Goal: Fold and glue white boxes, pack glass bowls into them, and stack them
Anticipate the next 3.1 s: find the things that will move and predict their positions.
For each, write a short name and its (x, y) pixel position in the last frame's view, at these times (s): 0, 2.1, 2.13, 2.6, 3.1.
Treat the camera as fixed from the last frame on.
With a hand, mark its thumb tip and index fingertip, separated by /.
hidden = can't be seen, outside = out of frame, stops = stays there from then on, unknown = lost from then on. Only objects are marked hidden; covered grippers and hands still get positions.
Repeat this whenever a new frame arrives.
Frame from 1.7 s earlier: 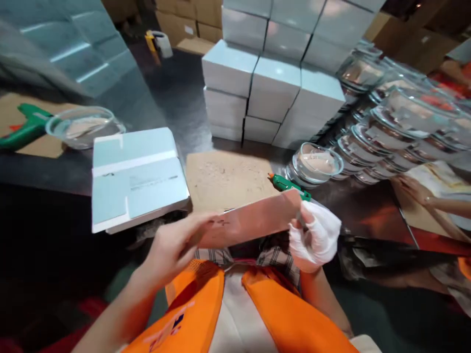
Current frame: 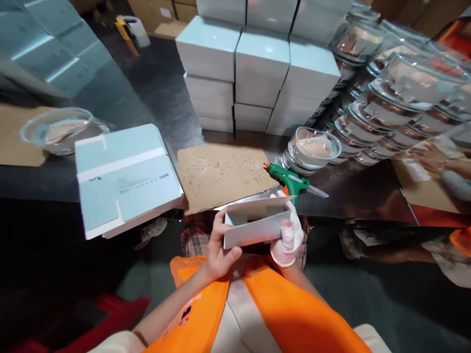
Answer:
white cardboard box: (255, 224) (239, 216) (238, 214) (242, 218) (250, 230)
left hand: (236, 250)/(234, 232) (233, 218)/(223, 206) (233, 218)/(222, 206) (231, 219)/(221, 206) (238, 226)/(216, 199)

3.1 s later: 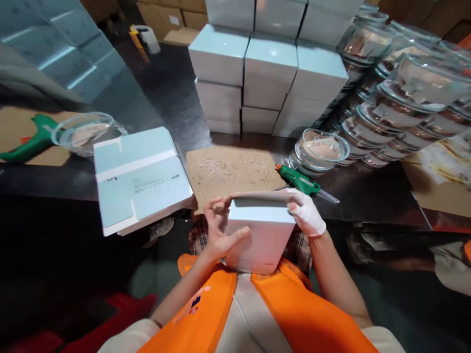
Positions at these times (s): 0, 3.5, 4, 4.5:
white cardboard box: (259, 231) (258, 238) (260, 225) (261, 213)
glass bowl: (324, 148) (329, 187) (288, 197) (261, 204)
left hand: (247, 228)/(226, 201) (223, 227)/(250, 202) unknown
right hand: (286, 208)/(275, 196) (365, 194)/(353, 190) (358, 208)/(362, 195) unknown

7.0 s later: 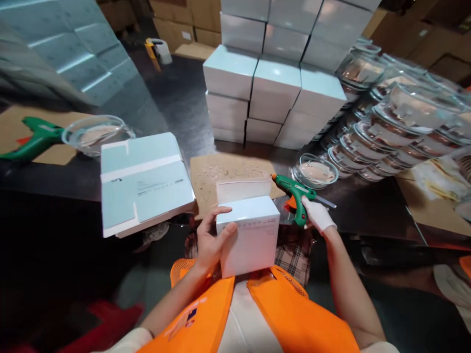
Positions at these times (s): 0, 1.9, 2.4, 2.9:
white cardboard box: (248, 230) (328, 66) (330, 69) (330, 69)
left hand: (235, 221)/(230, 213) (104, 175)/(88, 171) (113, 183)/(90, 182) (139, 168)/(118, 160)

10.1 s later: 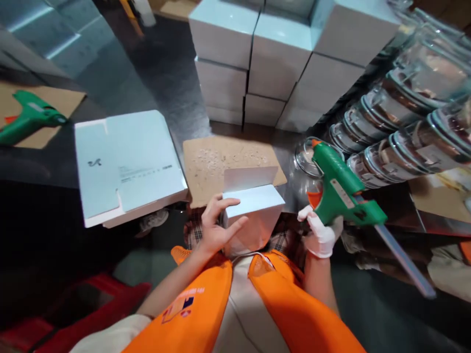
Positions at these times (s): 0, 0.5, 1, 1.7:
white cardboard box: (252, 210) (263, 209) (254, 211) (264, 219)
green glue gun: (342, 188) (276, 235) (310, 209) (311, 178)
left hand: (244, 217)/(237, 205) (255, 220)/(249, 207) (247, 220)/(240, 208) (252, 228)/(247, 213)
right hand: (306, 208)/(311, 214) (265, 239)/(267, 236) (290, 217)/(291, 216) (279, 198)/(278, 186)

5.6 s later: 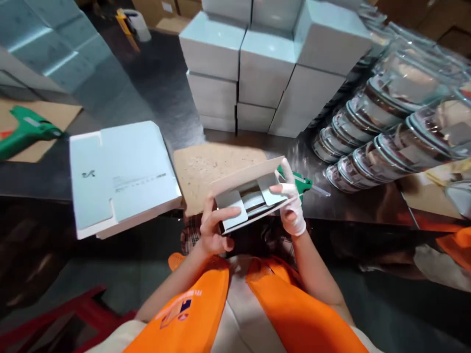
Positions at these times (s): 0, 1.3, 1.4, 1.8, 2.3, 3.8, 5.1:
white cardboard box: (249, 196) (239, 217) (241, 216) (249, 216) (236, 218) (238, 217) (275, 3)
white cardboard box: (125, 177) (125, 177) (125, 177) (125, 177) (125, 177) (125, 177) (235, 197)
green glue gun: (299, 182) (285, 233) (284, 236) (268, 227) (287, 179) (283, 174) (283, 174)
left hand: (235, 244)/(236, 216) (234, 218)/(228, 208) (240, 219)/(235, 209) (244, 223)/(239, 213) (229, 222)/(222, 210) (190, 184)/(204, 181) (189, 219)/(191, 219)

